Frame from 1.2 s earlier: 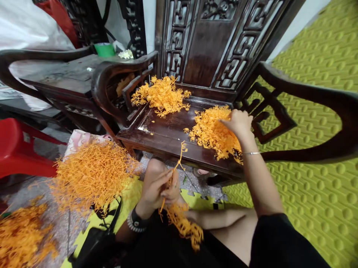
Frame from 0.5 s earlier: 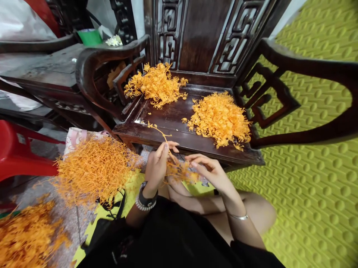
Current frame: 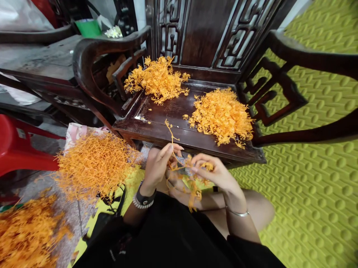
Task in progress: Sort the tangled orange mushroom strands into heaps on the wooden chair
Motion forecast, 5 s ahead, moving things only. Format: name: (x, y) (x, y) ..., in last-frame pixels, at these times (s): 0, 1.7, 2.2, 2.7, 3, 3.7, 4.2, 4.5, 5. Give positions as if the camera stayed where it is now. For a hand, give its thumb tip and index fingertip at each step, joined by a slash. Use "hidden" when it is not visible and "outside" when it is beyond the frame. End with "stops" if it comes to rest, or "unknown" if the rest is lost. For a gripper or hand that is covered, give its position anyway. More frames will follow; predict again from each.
branched orange mushroom strand: (186, 170) (253, 200) (249, 213) (238, 204) (228, 193) (228, 188) (238, 214) (209, 214) (220, 184)
right hand: (193, 170)/(193, 166) (325, 195)/(278, 201) (299, 203)/(268, 211) (276, 191)/(236, 178) (261, 210)/(245, 176) (273, 169)/(237, 174) outside/(292, 217) unknown

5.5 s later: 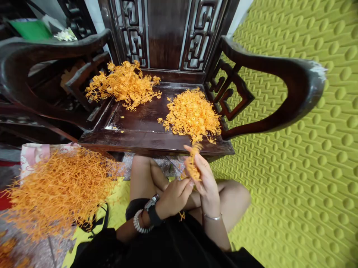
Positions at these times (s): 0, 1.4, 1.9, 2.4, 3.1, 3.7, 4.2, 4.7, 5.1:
branched orange mushroom strand: (191, 171) (181, 178) (178, 180) (181, 191) (190, 192) (202, 209) (218, 231) (172, 194) (165, 180)
right hand: (192, 156)/(186, 151) (178, 173)/(181, 159) (176, 167)/(177, 162) (186, 164)/(178, 168) (234, 160)/(212, 177) (299, 199)/(234, 207) unknown

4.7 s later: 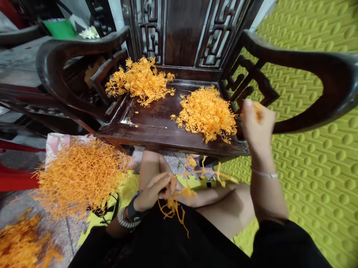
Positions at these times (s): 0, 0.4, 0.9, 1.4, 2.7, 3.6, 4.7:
branched orange mushroom strand: (187, 190) (181, 176) (196, 177) (201, 190) (205, 205) (201, 206) (194, 192)
left hand: (170, 175)/(169, 191) (170, 158)/(174, 167) (191, 159)/(192, 170) (199, 184)/(191, 197) (195, 198)/(187, 212) (193, 188)/(191, 201) (179, 182)/(180, 196)

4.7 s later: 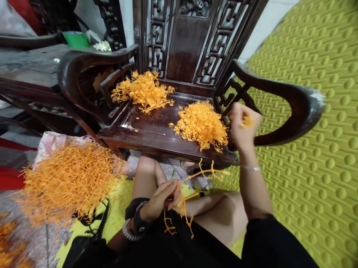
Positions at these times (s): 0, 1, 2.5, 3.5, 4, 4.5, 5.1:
branched orange mushroom strand: (187, 194) (175, 186) (192, 180) (193, 189) (189, 190) (171, 183) (173, 169)
left hand: (174, 183)/(174, 197) (165, 172)/(169, 183) (180, 183)/(176, 169) (189, 181)/(179, 195) (185, 185)/(176, 201) (161, 175)/(156, 191) (172, 161)/(172, 173)
right hand: (224, 103)/(229, 116) (207, 104)/(213, 95) (181, 166)/(178, 158) (222, 158)/(209, 153) (237, 160)/(220, 174) (234, 108)/(233, 126) (200, 136)/(214, 118)

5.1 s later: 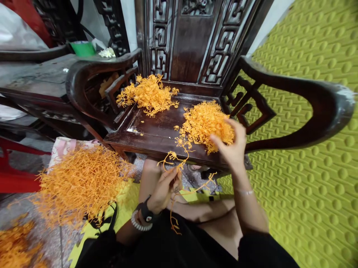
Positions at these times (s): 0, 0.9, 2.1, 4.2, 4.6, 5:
branched orange mushroom strand: (180, 175) (192, 185) (209, 225) hidden hidden hidden
branched orange mushroom strand: hidden hidden hidden hidden (144, 91) (124, 60)
left hand: (178, 167)/(179, 179) (191, 184)/(183, 198) (195, 215)/(183, 230) (89, 137)/(95, 140) (143, 93)/(141, 88) (112, 50)/(116, 47)
right hand: (208, 139)/(222, 120) (229, 153)/(215, 169) (345, 182)/(293, 198) (145, 95)/(143, 75) (148, 101)/(153, 81) (150, 95)/(154, 80)

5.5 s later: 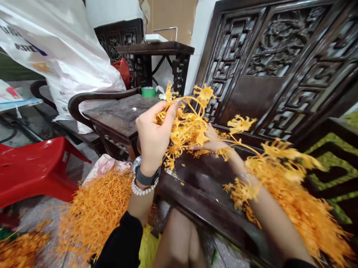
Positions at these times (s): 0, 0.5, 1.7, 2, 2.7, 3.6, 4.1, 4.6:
branched orange mushroom strand: (196, 130) (202, 212) outside outside outside outside outside outside
left hand: (179, 105)/(179, 116) (177, 186)/(177, 187) outside outside outside outside outside outside
right hand: (191, 147)/(196, 127) (236, 199)/(218, 211) outside outside outside outside unknown

